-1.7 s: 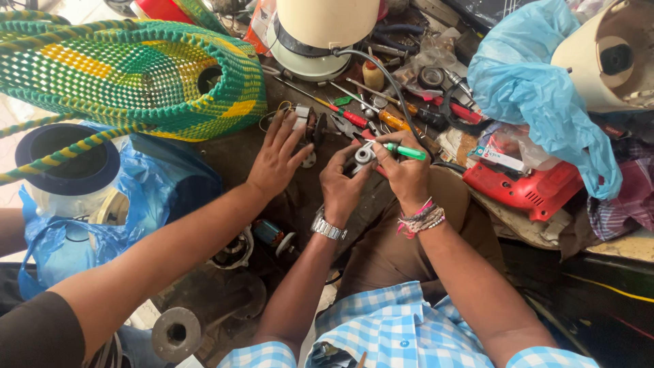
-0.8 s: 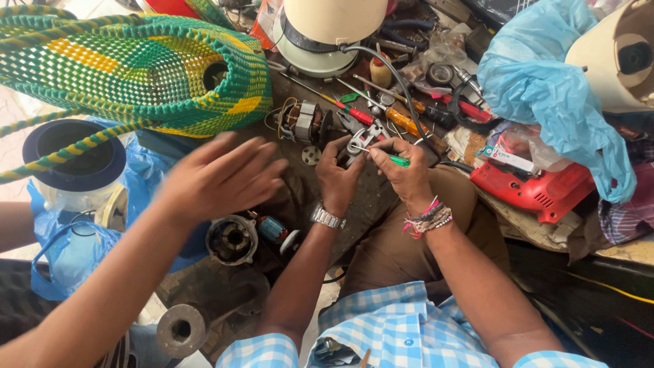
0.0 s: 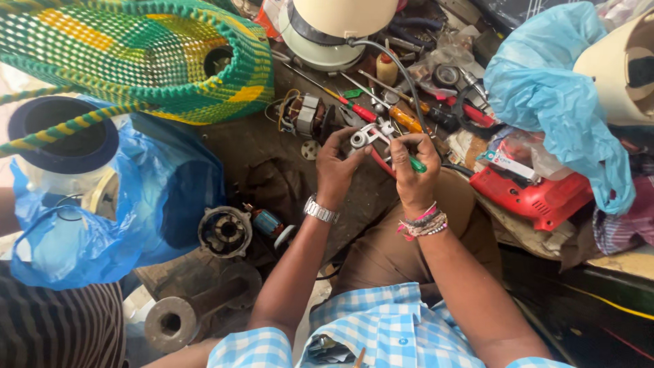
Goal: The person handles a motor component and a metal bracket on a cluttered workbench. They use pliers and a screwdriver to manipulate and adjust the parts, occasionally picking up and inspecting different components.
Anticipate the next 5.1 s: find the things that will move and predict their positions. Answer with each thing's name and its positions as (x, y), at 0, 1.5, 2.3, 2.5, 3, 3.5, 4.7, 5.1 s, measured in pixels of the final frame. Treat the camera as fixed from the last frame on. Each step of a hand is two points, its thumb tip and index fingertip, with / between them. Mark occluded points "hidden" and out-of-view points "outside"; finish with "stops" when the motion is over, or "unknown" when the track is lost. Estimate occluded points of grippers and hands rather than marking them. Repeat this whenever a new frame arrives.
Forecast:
silver metal bearing bracket: (372, 135) (378, 186) stops
left hand: (369, 148)/(357, 129) (328, 124)/(278, 105) (329, 123)/(282, 106) (331, 124)/(283, 105) (317, 124)/(274, 104) (319, 125)/(269, 109) (326, 125)/(272, 109) (341, 127)/(269, 109)

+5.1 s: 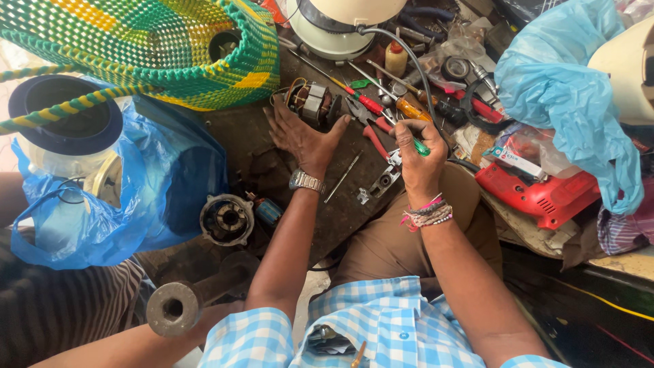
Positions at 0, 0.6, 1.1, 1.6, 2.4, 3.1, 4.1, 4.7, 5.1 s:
silver metal bearing bracket: (382, 180) (382, 180) (382, 180) (382, 180) (390, 170) (357, 149) (365, 141) (363, 141) (368, 150)
green-handled screwdriver: (416, 144) (416, 144) (416, 143) (414, 143) (412, 138) (411, 138) (401, 134) (389, 138) (385, 138)
left hand: (347, 119)/(276, 96) (344, 117)/(274, 95) (343, 118)/(277, 95) (380, 156)/(334, 119) (383, 197)/(384, 180) (339, 152)/(340, 144) (371, 149)/(360, 131) (369, 149)/(362, 133) (368, 160)/(365, 139)
right hand: (399, 126)/(400, 128) (399, 126)/(399, 128) (399, 125)/(398, 127) (398, 126)/(399, 124) (396, 129)/(402, 122) (394, 130)/(400, 121) (385, 132)/(387, 128) (374, 139)/(376, 133) (373, 135)/(375, 126)

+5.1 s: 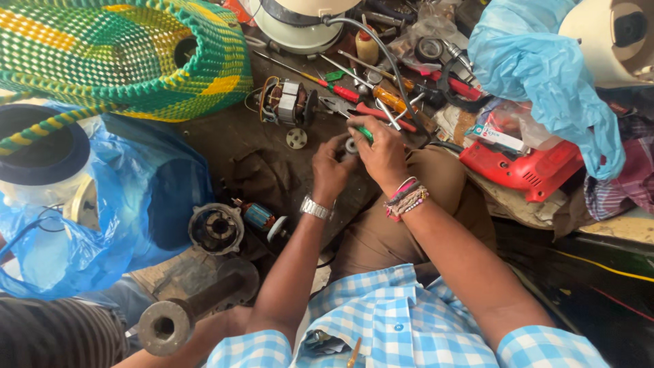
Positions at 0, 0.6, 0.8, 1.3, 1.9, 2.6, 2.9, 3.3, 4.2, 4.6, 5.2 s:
silver metal bearing bracket: (350, 146) (350, 143) (347, 142) (348, 140) (348, 141) (349, 141) (346, 140) (348, 141) (352, 142) (349, 127) (345, 128)
green-handled screwdriver: (364, 132) (382, 121) (383, 121) (383, 123) (386, 125) (381, 115) (376, 123) (333, 159) (395, 114) stops
left hand: (355, 156)/(348, 136) (358, 152)/(348, 132) (357, 151)/(348, 131) (357, 150)/(348, 131) (357, 152)/(349, 132) (357, 151)/(351, 132) (354, 150)/(350, 131) (348, 149)/(351, 133) (358, 154)/(343, 135) (355, 152)/(342, 129) (353, 148)/(338, 127)
right hand: (352, 131)/(352, 122) (369, 122)/(372, 117) (370, 123)/(374, 118) (368, 124)/(375, 122) (372, 120)/(377, 115) (366, 113)/(369, 114) (355, 128)/(362, 124) (340, 156)/(327, 145) (383, 115)/(382, 108) (385, 113)/(384, 105) (379, 118)/(383, 108)

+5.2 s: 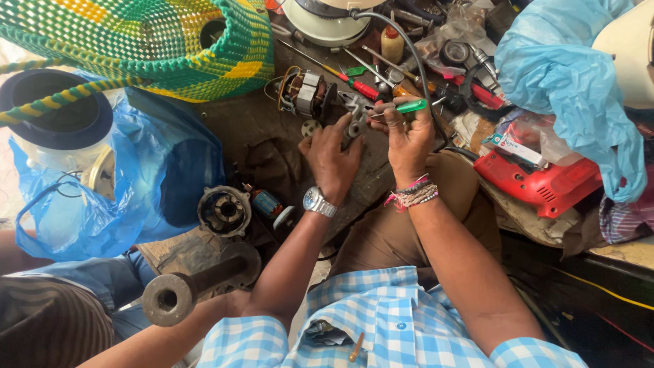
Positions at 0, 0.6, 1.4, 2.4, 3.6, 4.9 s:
silver metal bearing bracket: (355, 117) (352, 137) (347, 140) (347, 140) (353, 138) (361, 140)
green-handled screwdriver: (407, 107) (396, 112) (471, 68) (479, 64) stops
thin steel rod: (345, 176) (345, 176) hidden (342, 197) (360, 154) hidden
left hand: (360, 138)/(348, 115) (351, 150)/(341, 131) (355, 152)/(330, 127) (317, 147)/(317, 132) (353, 151)/(343, 132) (364, 155)/(349, 136)
right hand: (389, 110)/(394, 100) (375, 117)/(383, 108) (457, 80)/(472, 72) (359, 195)/(363, 190) (370, 166)/(368, 154) (425, 164)/(436, 150)

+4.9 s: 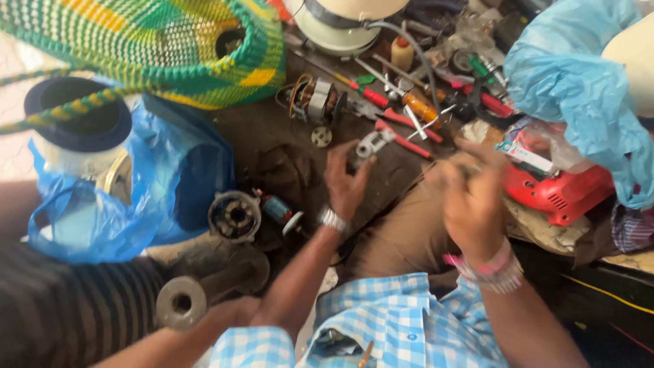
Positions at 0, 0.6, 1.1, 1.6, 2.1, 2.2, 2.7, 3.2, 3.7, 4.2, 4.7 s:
silver metal bearing bracket: (373, 144) (569, 221) (565, 223) (565, 228) (558, 231) (557, 231) (555, 231) (540, 227) (520, 201) (517, 200) (510, 194)
thin steel rod: hidden (623, 258) (616, 259) (616, 265) (604, 269) (603, 269) (601, 270) (622, 258) (602, 255) (596, 255) (595, 260)
left hand: (376, 159)/(361, 141) (540, 228)/(553, 196) (536, 228)/(550, 194) (536, 230)/(556, 197) (530, 229)/(554, 197) (528, 227)/(553, 197) (527, 228)/(554, 199) (521, 207)/(538, 207) (504, 179)/(530, 191) (503, 176)/(528, 190) (495, 172)/(521, 185)
right hand: (445, 167)/(456, 152) (575, 242)/(600, 224) (567, 242)/(594, 224) (562, 246)/(593, 230) (552, 243)/(587, 230) (550, 244)/(585, 232) (549, 245)/(584, 234) (591, 233)/(587, 221) (566, 228)/(563, 226) (561, 227)/(558, 225) (562, 233)/(560, 231)

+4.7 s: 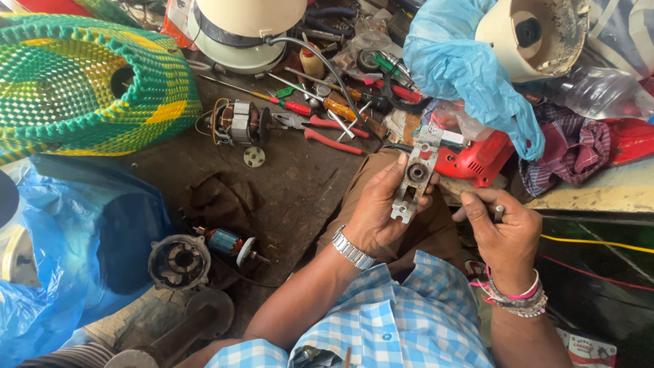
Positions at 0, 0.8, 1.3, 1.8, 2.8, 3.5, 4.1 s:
silver metal bearing bracket: (417, 173) (300, 154) (312, 160) (306, 157) (306, 160) (303, 165) (300, 168)
thin steel rod: (498, 213) (432, 197) (453, 124) (378, 52) hidden (334, 84) (334, 84)
thick steel punch: hidden hidden hidden hidden (344, 16) (308, 143) (292, 154)
left hand: (399, 156)/(424, 162) (285, 157)/(288, 153) (315, 174)/(303, 156) (312, 171)/(291, 152) stops
right hand: (467, 196)/(466, 194) (427, 201)/(421, 181) (430, 131)/(436, 117) (364, 52)/(364, 45) (349, 22)/(352, 13) (301, 150)/(306, 139) (292, 167)/(292, 146)

